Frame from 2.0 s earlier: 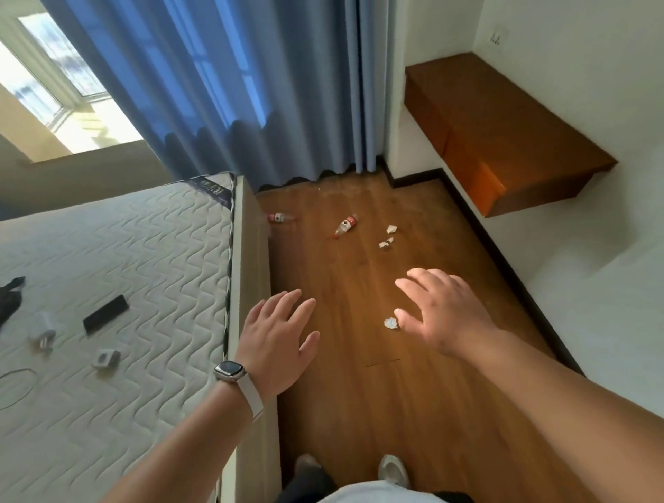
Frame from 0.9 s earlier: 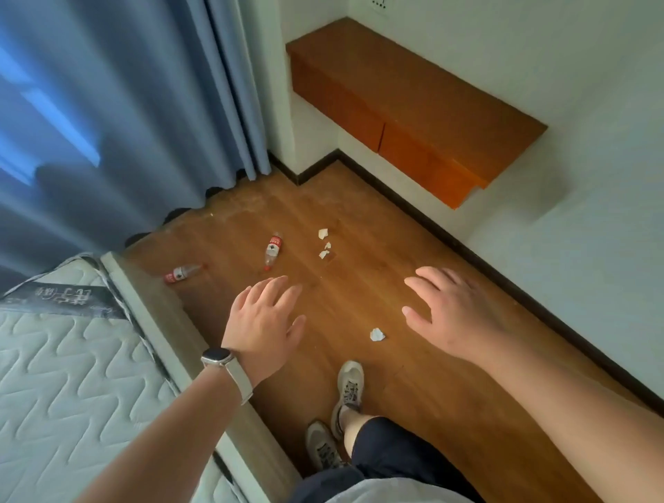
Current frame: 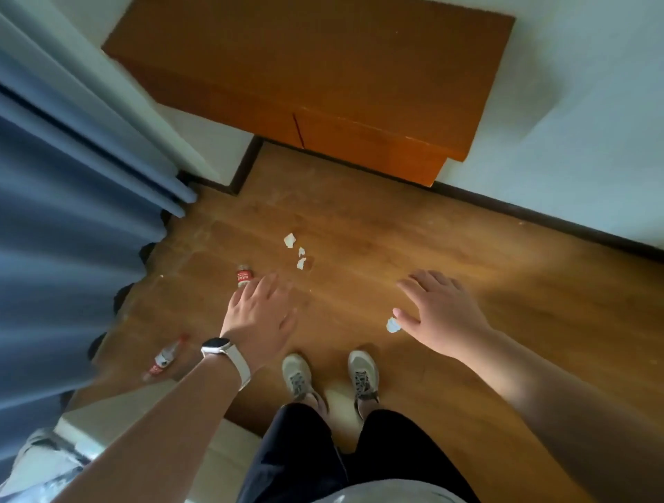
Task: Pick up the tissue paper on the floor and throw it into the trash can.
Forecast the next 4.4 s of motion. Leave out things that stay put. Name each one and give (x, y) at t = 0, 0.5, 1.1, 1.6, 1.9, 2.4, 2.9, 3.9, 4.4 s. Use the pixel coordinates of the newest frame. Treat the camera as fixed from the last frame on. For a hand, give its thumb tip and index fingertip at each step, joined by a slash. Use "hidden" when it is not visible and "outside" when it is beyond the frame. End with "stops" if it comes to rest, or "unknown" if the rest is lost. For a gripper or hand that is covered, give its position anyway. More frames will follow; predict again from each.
crumpled white tissue ball: (393, 325) (393, 325) (393, 325) (390, 324) (384, 318) (369, 296) (361, 290) (614, 379) outside
twisted white tissue scrap: (301, 263) (301, 263) (301, 263) (304, 270) (306, 274) (318, 273) (321, 267) (559, 278) outside
left hand: (294, 307)/(289, 282) (305, 273)/(310, 253) (307, 273)/(310, 263) (303, 271)/(306, 263) (302, 273)/(307, 271) (319, 270)/(318, 271) (322, 260)/(324, 261) (568, 274)/(572, 270) outside
right hand: (394, 307)/(397, 280) (390, 307)/(400, 296) (389, 321)/(396, 311) (388, 325)/(391, 321) (386, 322)/(385, 320) (370, 294)/(371, 294) (367, 290)/(366, 289) (635, 379)/(638, 381) outside

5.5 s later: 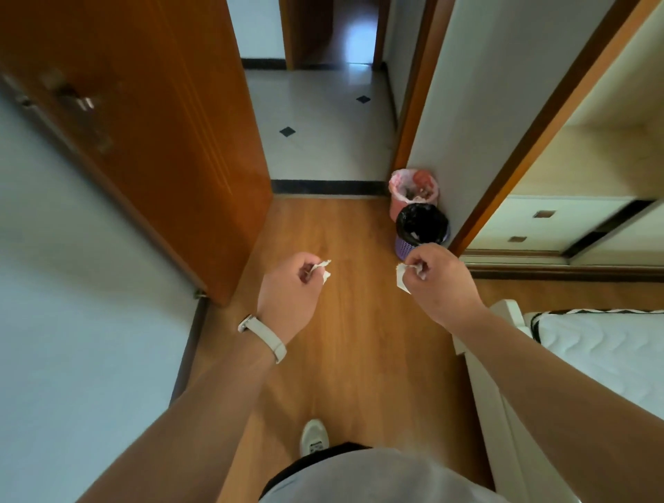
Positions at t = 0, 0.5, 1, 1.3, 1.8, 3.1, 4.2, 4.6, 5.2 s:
crumpled white tissue ball: (405, 276) (416, 210) (447, 144) (463, 132) (447, 129) hidden hidden hidden hidden
twisted white tissue scrap: (323, 270) (342, 199) (397, 129) (417, 120) (415, 116) hidden hidden hidden hidden
left hand: (319, 267)/(323, 267) (339, 195)/(342, 195) (397, 126)/(398, 124) (417, 116)/(417, 117) (415, 111)/(416, 116) (417, 207)/(419, 207) (436, 120)/(450, 120) (466, 132)/(485, 138) (489, 281)/(526, 297)
right hand: (406, 269)/(406, 264) (420, 204)/(419, 200) (452, 140)/(450, 137) (469, 130)/(467, 127) (453, 128)/(451, 126) (428, 224)/(432, 226) (449, 128)/(463, 138) (465, 154)/(485, 168) (459, 328)/(482, 383)

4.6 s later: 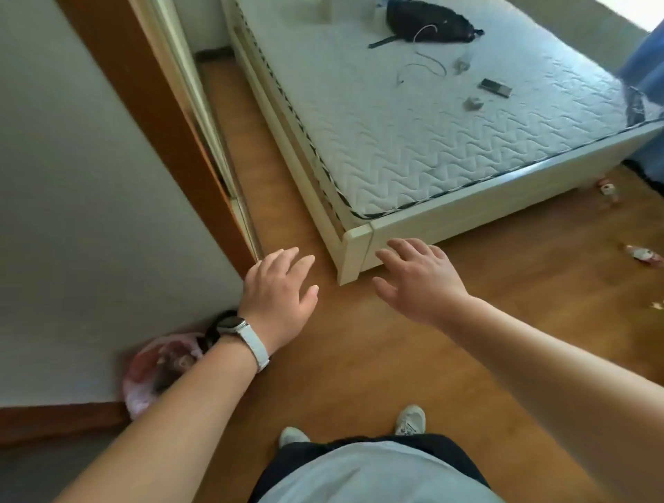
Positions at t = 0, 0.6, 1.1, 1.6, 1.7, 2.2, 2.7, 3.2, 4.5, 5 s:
left hand: (313, 287)/(307, 261) (594, 228)/(594, 200) outside outside outside outside outside outside outside outside
right hand: (375, 280)/(378, 253) outside outside outside outside outside outside outside outside (662, 304)/(661, 305)

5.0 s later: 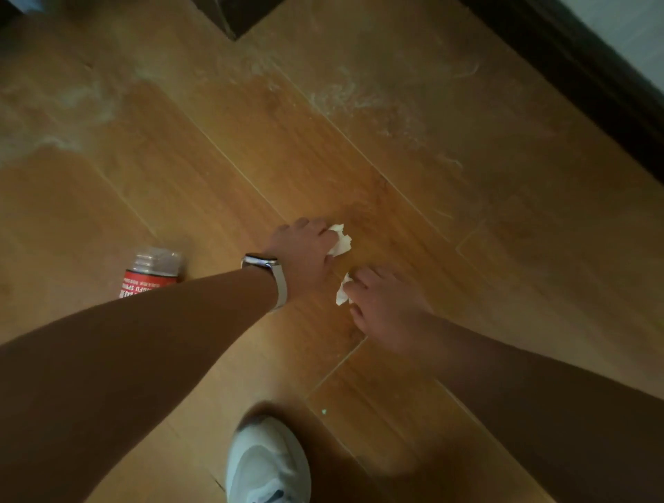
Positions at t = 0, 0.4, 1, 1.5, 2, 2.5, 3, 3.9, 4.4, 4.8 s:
large white tissue piece: (339, 240) (316, 263) hidden hidden hidden hidden hidden hidden hidden hidden
small white tissue scrap: (343, 291) (360, 293) hidden hidden hidden hidden hidden hidden hidden hidden
left hand: (334, 253)/(332, 235) (308, 270)/(314, 236) unknown
right hand: (352, 304)/(345, 291) (365, 290)/(358, 285) unknown

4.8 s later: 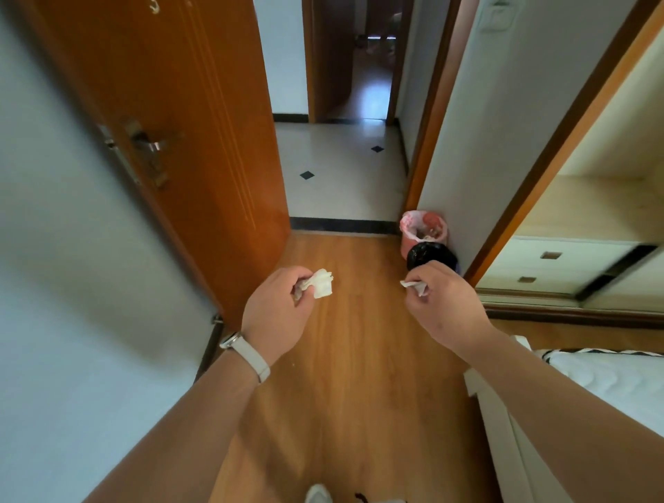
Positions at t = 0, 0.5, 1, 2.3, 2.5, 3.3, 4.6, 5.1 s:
large white tissue piece: (320, 283) (357, 223) (413, 164) (431, 155) (436, 180) (425, 253) hidden hidden
small white tissue scrap: (414, 286) (434, 241) (468, 183) (462, 173) (457, 194) (433, 263) hidden hidden
left hand: (313, 288)/(312, 274) (352, 225)/(353, 214) (410, 164)/(410, 157) (427, 155)/(431, 153) (431, 179)/(435, 177) (424, 253)/(426, 251) (460, 138)/(475, 137) (480, 137)/(502, 132)
right hand: (405, 291)/(401, 278) (429, 244)/(428, 237) (465, 183)/(464, 177) (460, 173)/(459, 173) (455, 194)/(455, 193) (434, 264)/(436, 266) (472, 139)/(490, 144) (477, 140)/(502, 147)

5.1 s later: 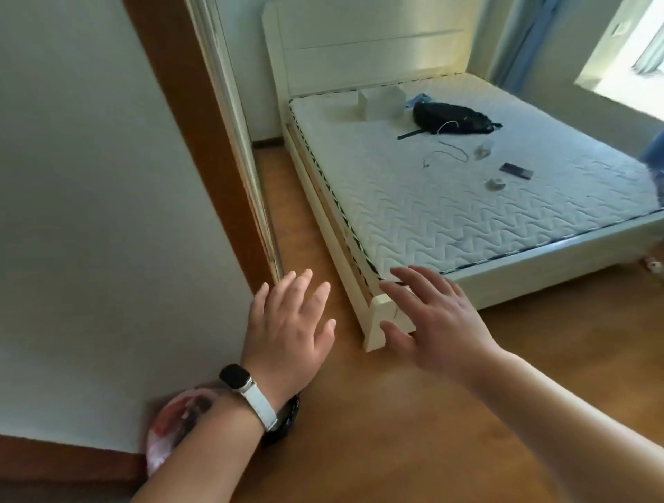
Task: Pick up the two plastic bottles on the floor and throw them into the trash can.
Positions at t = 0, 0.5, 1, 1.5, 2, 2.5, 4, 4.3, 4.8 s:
left hand: (330, 323)/(322, 287) (603, 329)/(592, 290) outside outside outside outside outside outside outside
right hand: (384, 323)/(384, 288) outside outside outside outside outside outside outside outside

